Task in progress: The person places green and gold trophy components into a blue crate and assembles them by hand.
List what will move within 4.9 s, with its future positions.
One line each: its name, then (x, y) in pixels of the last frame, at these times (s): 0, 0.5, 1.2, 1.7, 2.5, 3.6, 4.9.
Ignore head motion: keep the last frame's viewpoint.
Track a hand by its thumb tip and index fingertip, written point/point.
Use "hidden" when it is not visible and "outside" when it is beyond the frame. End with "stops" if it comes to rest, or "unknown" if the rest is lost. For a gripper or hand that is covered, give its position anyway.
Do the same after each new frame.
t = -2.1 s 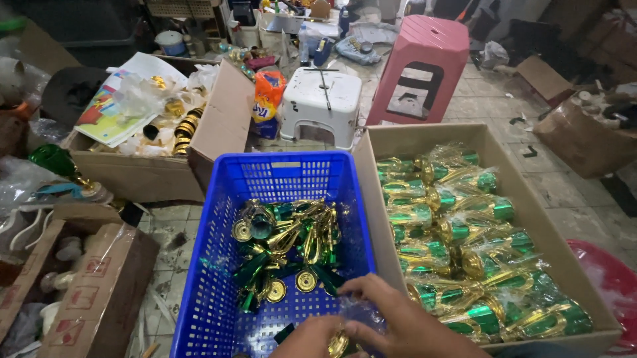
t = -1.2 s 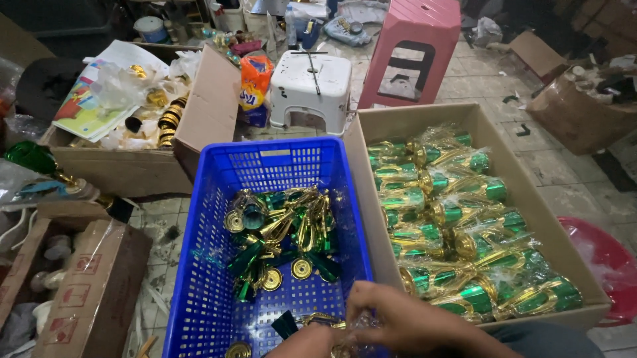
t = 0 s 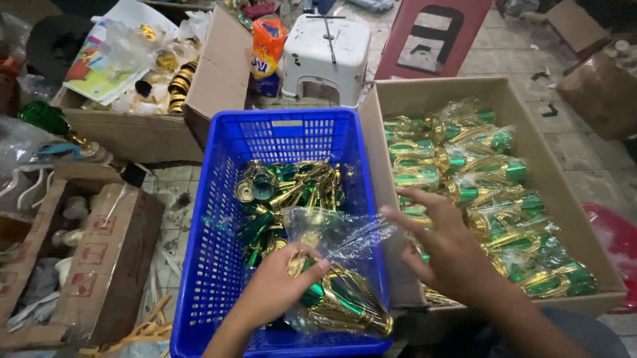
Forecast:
green and gold trophy with round lid: (336, 296) (332, 289) (384, 258) (396, 306) (332, 286) (351, 238) (343, 272)
clear plastic bag: (336, 261) (336, 261) (380, 239) (378, 277) (322, 289) (350, 248) (339, 256)
left hand: (330, 262)/(324, 262) (326, 262)/(326, 250) (319, 254)/(308, 215) (347, 263)/(378, 292) (295, 299)/(295, 300) (347, 271)/(343, 270) (315, 246)/(335, 250)
right hand: (404, 245)/(386, 210) (420, 263)/(378, 232) (427, 207)/(398, 232) (404, 235)/(404, 263) (327, 321)/(334, 312) (349, 264)/(363, 290) (352, 242)/(331, 246)

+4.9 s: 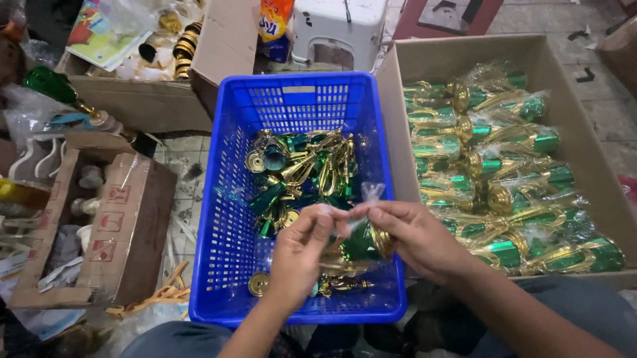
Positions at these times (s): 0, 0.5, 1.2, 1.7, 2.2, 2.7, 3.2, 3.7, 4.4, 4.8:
green and gold trophy with round lid: (360, 244) (354, 251) (363, 263) (365, 257) (349, 251) (344, 238) (353, 228) (347, 236) (350, 243) (353, 231)
clear plastic bag: (356, 227) (347, 239) (361, 255) (361, 250) (346, 244) (344, 235) (352, 224) (348, 234) (351, 239) (353, 228)
left hand: (332, 216)/(352, 221) (357, 230)/(349, 219) (359, 230)/(348, 243) (357, 229)/(347, 241) (346, 233)/(338, 236) (345, 228)/(342, 226) (349, 228)/(344, 233) (346, 228)/(340, 236) (347, 224)/(343, 235) (346, 225)/(344, 231)
right hand: (370, 213)/(348, 217) (356, 238)/(349, 241) (360, 225)/(359, 234) (352, 221)/(350, 221) (350, 234)/(341, 220) (346, 232)/(347, 217) (361, 234)/(352, 212) (354, 234)/(356, 224) (357, 225)/(360, 231) (371, 208)/(381, 218)

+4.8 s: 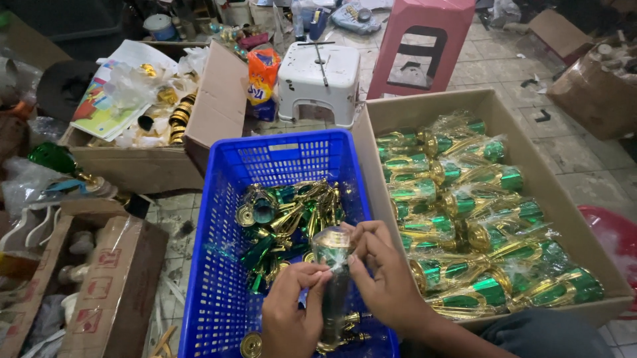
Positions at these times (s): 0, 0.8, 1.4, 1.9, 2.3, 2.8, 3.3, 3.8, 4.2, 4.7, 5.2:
green and gold trophy with round lid: (333, 281) (334, 294) (320, 271) (317, 276) (310, 288) (326, 282) (328, 287) (318, 321) (320, 297) (325, 290) (330, 287)
clear plastic bag: (333, 278) (331, 284) (320, 266) (316, 271) (310, 281) (322, 272) (327, 282) (320, 317) (320, 291) (325, 286) (328, 281)
left hand: (326, 276)/(325, 282) (316, 272)/(314, 279) (312, 269)/(310, 276) (310, 266)/(302, 271) (301, 272)/(297, 273) (317, 277)/(315, 279) (331, 284)/(324, 286) (322, 303)/(320, 299) (326, 293)/(330, 276) (338, 299)/(328, 270) (327, 288)/(318, 260)
right hand: (349, 257)/(359, 266) (340, 266)/(335, 265) (329, 275)/(321, 261) (319, 293)/(326, 286) (320, 293)/(325, 290) (329, 274)/(334, 271) (338, 293)/(330, 285) (329, 321)/(335, 310) (335, 303)/(332, 294) (341, 293)/(334, 279) (344, 308)/(329, 265)

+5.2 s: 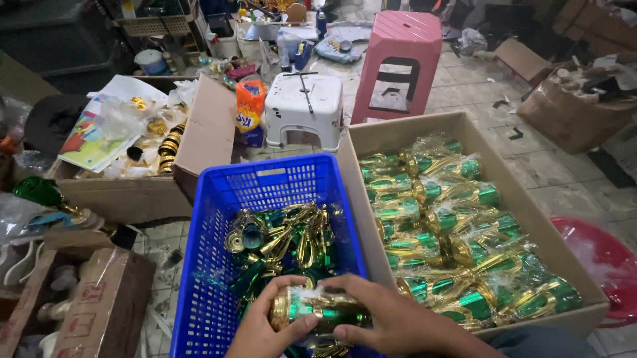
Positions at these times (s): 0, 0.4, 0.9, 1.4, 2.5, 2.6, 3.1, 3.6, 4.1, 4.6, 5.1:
green and gold trophy with round lid: (318, 309) (322, 294) (306, 290) (411, 235) (419, 264) (419, 265) (426, 232) (427, 256) (423, 255) (416, 253) (417, 250)
clear plastic bag: (317, 303) (323, 289) (306, 294) (409, 235) (419, 264) (419, 265) (424, 235) (427, 256) (423, 255) (416, 253) (417, 250)
left hand: (316, 310)/(307, 282) (306, 309)/(291, 266) (302, 310)/(270, 275) (327, 330)/(309, 277) (312, 331)/(306, 292) (312, 331)/(306, 292) (309, 332)/(303, 292) (316, 334)/(308, 297) (315, 340)/(308, 302) stops
right hand: (333, 329)/(318, 287) (322, 322)/(310, 299) (337, 315)/(334, 249) (406, 244)/(407, 213) (391, 279)/(395, 248) (392, 278)/(396, 245) (420, 220)/(438, 210) (432, 260)/(425, 241) (395, 273)/(396, 256) (396, 271)/(401, 261) (399, 265)/(398, 257)

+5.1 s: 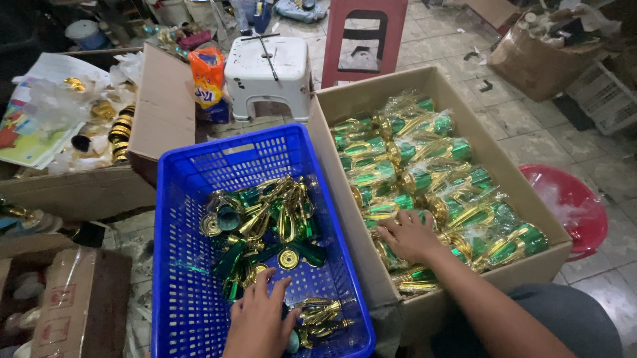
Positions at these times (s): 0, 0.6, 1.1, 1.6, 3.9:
green and gold trophy with round lid: (393, 212) (401, 225) stops
clear plastic bag: (393, 212) (401, 225) stops
left hand: (301, 309)/(289, 279) (294, 309)/(282, 279) (302, 319)/(289, 292) (322, 339)/(310, 334) (186, 242)/(160, 223)
right hand: (378, 229)/(377, 221) (371, 240)/(369, 221) (334, 326)/(332, 301) (342, 319)/(343, 312) unknown

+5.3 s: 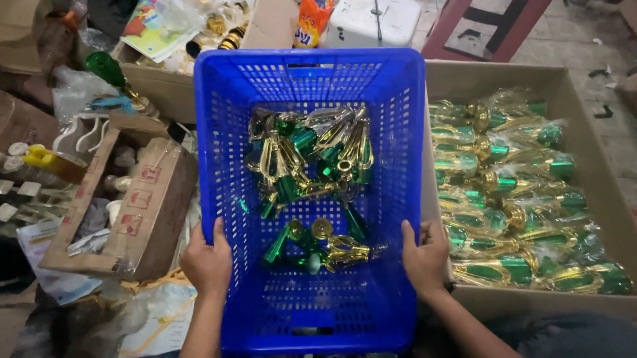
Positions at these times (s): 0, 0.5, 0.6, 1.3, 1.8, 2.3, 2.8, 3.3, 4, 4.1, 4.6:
blue plastic crate: (314, 199) (318, 203) (313, 233) (311, 190) (322, 188) (318, 194) (314, 188) stops
green and gold trophy body: hidden hidden hidden hidden hidden hidden (297, 235) (285, 208) (338, 172) (348, 184) (355, 184)
left hand: (219, 222)/(211, 221) (214, 255)/(201, 256) (212, 260)/(201, 269) (220, 218)/(211, 230) (239, 181)/(229, 187) (277, 198)/(277, 187) (312, 238)/(286, 224) (289, 209)/(265, 190) (331, 165)/(351, 173) (343, 180)/(358, 180) (319, 180)/(319, 169)
right hand: (407, 222)/(416, 241) (416, 254)/(410, 254) (414, 256)/(413, 258) (401, 220)/(405, 232) (393, 211)/(403, 214) (391, 214)/(399, 214) (391, 214)/(395, 216) (387, 214)/(399, 205) (338, 230)/(351, 187) (354, 223)/(379, 190) (383, 209)/(413, 172)

